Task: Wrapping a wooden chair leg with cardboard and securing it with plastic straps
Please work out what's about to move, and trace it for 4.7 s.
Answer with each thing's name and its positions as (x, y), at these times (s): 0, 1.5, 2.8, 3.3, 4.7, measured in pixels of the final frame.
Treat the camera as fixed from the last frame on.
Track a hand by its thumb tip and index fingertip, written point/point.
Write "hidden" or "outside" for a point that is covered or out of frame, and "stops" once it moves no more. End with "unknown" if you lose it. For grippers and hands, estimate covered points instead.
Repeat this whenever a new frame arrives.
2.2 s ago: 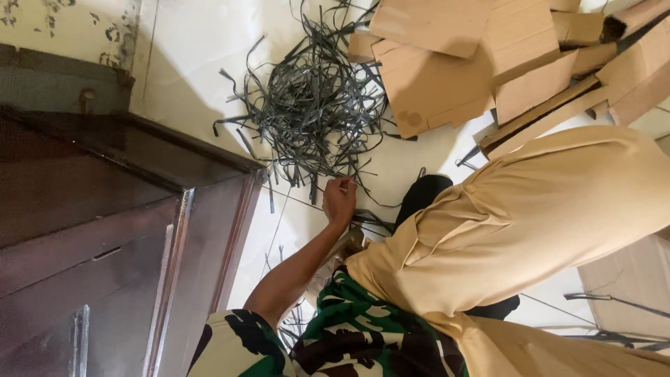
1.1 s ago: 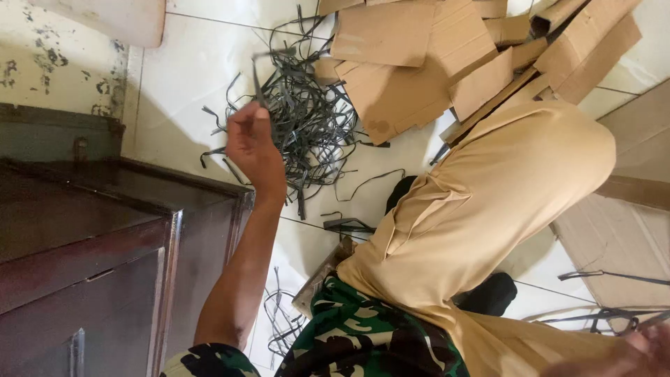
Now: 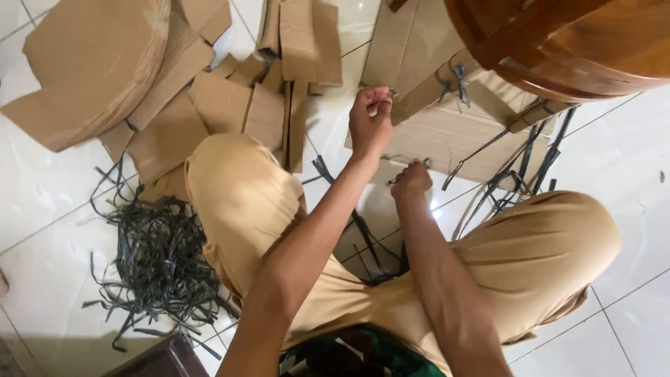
dark plastic strap: (406, 160) (430, 122) (419, 129) (433, 125) (436, 123)
left hand: (389, 103)/(387, 90) (418, 116)/(418, 118) (421, 117)/(418, 119) (424, 119)/(422, 116) (421, 125)/(419, 122)
right hand: (413, 159)/(408, 155) (432, 131)/(423, 133) (422, 137)/(417, 140) (444, 133)/(439, 137) (449, 124)/(445, 127)

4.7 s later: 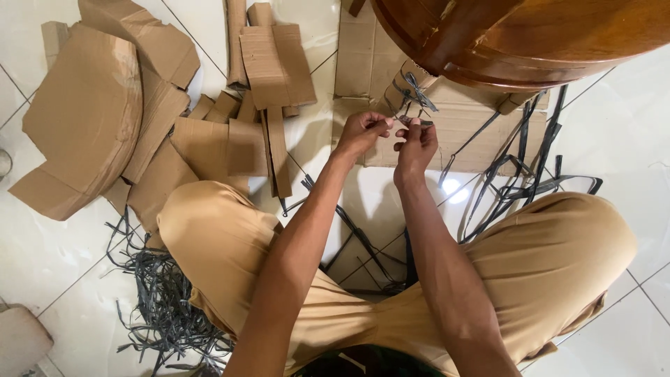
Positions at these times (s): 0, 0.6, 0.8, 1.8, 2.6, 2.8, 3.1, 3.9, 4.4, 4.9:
dark plastic strap: (404, 119) (405, 117) (404, 116) (407, 105) (402, 110) (399, 110) (400, 109) (402, 111) stops
left hand: (390, 124)/(388, 121) (374, 111)/(368, 115) (375, 112)/(370, 115) (392, 114)/(389, 117) (393, 112)/(392, 113) (395, 114)/(392, 112) (396, 113)/(390, 109) (395, 116)/(390, 113) (397, 119)/(396, 116) (398, 121)/(395, 116)
right hand: (416, 119)/(412, 123) (429, 115)/(428, 112) (429, 111)/(427, 108) (435, 115)/(448, 106) (401, 119)/(395, 122) (396, 121)/(394, 123) (396, 121)/(397, 124) (404, 116)/(399, 120) (403, 115)/(402, 122) (404, 117)/(410, 121)

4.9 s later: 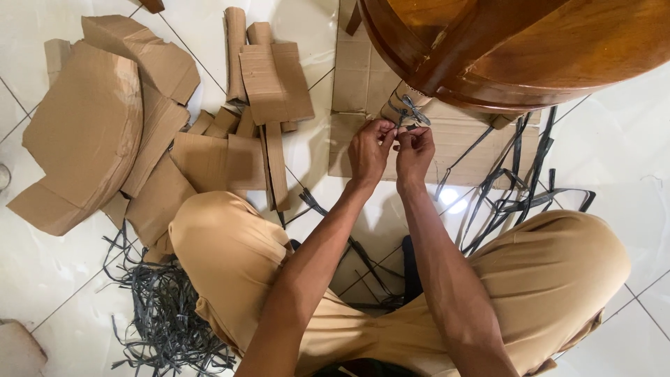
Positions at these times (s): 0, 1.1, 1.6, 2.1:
left hand: (397, 133)/(393, 128) (388, 146)/(387, 143) unknown
right hand: (402, 129)/(408, 133) (394, 149)/(393, 152) (301, 182)/(296, 184) (253, 282)/(251, 282)

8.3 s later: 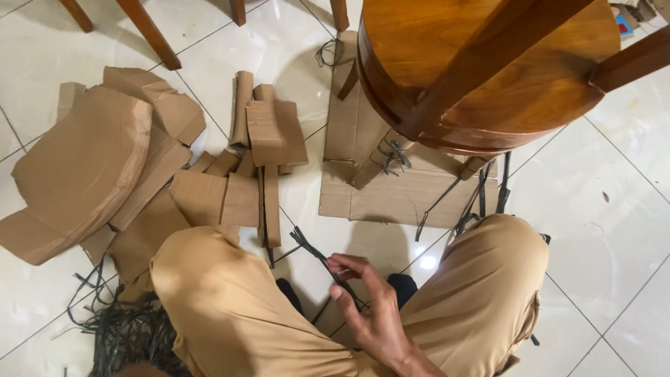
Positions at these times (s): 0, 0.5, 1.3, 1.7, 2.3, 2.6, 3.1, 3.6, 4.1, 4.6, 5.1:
dark plastic strap: hidden hidden hidden hidden (140, 294) (112, 295) (353, 234) (396, 196) (384, 186) (364, 189) (364, 185)
right hand: (329, 290)/(333, 262) (330, 289)/(329, 265) (259, 345)/(252, 338) (226, 362)/(224, 358) (235, 340)/(226, 341) (228, 275)/(217, 248) (373, 199)/(371, 201) (390, 174)/(390, 177) (390, 184)/(388, 182) (381, 193)/(374, 184) (379, 184)/(375, 183)

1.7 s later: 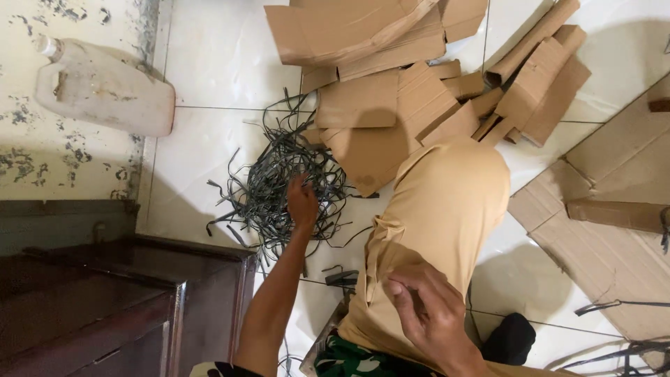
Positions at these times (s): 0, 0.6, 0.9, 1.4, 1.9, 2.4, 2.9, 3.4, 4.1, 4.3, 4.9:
dark plastic strap: hidden (318, 148) (388, 164) (514, 253) (588, 256) (588, 237) (578, 227) (585, 224) (600, 228) (589, 229) (594, 234)
left hand: (309, 185)/(307, 176) (320, 155)/(319, 144) (373, 162)/(387, 152) (621, 161)/(641, 157) (581, 200)/(635, 185) (572, 194)/(575, 194) (550, 209)/(556, 213) (543, 224)/(549, 226) (600, 220)/(604, 223) (580, 222)/(579, 218) (588, 225)/(562, 232)
right hand: (390, 282)/(392, 278) (417, 277)/(412, 272) (486, 232)/(494, 198) (573, 242)/(566, 241) (607, 231)/(603, 234) (593, 239)/(593, 235) (597, 249)/(599, 233) (609, 239)/(606, 235) (585, 238)/(586, 232) (590, 238)/(593, 232) (604, 242)/(603, 241)

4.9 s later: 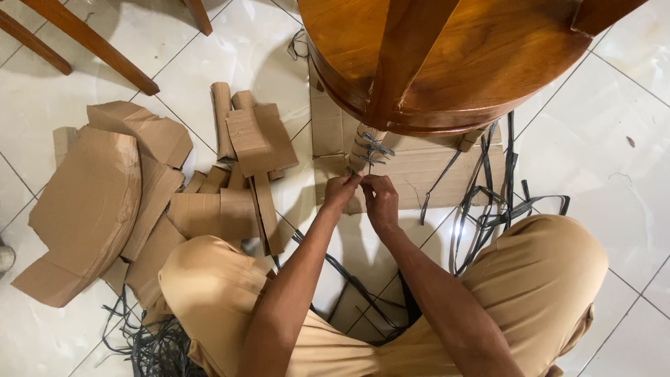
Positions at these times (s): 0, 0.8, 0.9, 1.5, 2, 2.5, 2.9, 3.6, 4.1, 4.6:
left hand: (360, 174)/(357, 190) (323, 172)/(330, 175) (326, 169)/(334, 178) (354, 182)/(355, 183) (357, 179)/(357, 180) (358, 180)/(355, 178) (358, 180)/(354, 178) (361, 185)/(358, 183) (350, 182)/(350, 181) (358, 201)/(352, 194)
right hand: (364, 182)/(360, 184) (403, 176)/(395, 178) (403, 174)/(396, 176) (392, 182)/(400, 172) (365, 185)/(360, 188) (363, 187)/(362, 189) (365, 180)/(362, 185) (365, 181)/(364, 186) (375, 183)/(371, 181) (358, 218)/(357, 219)

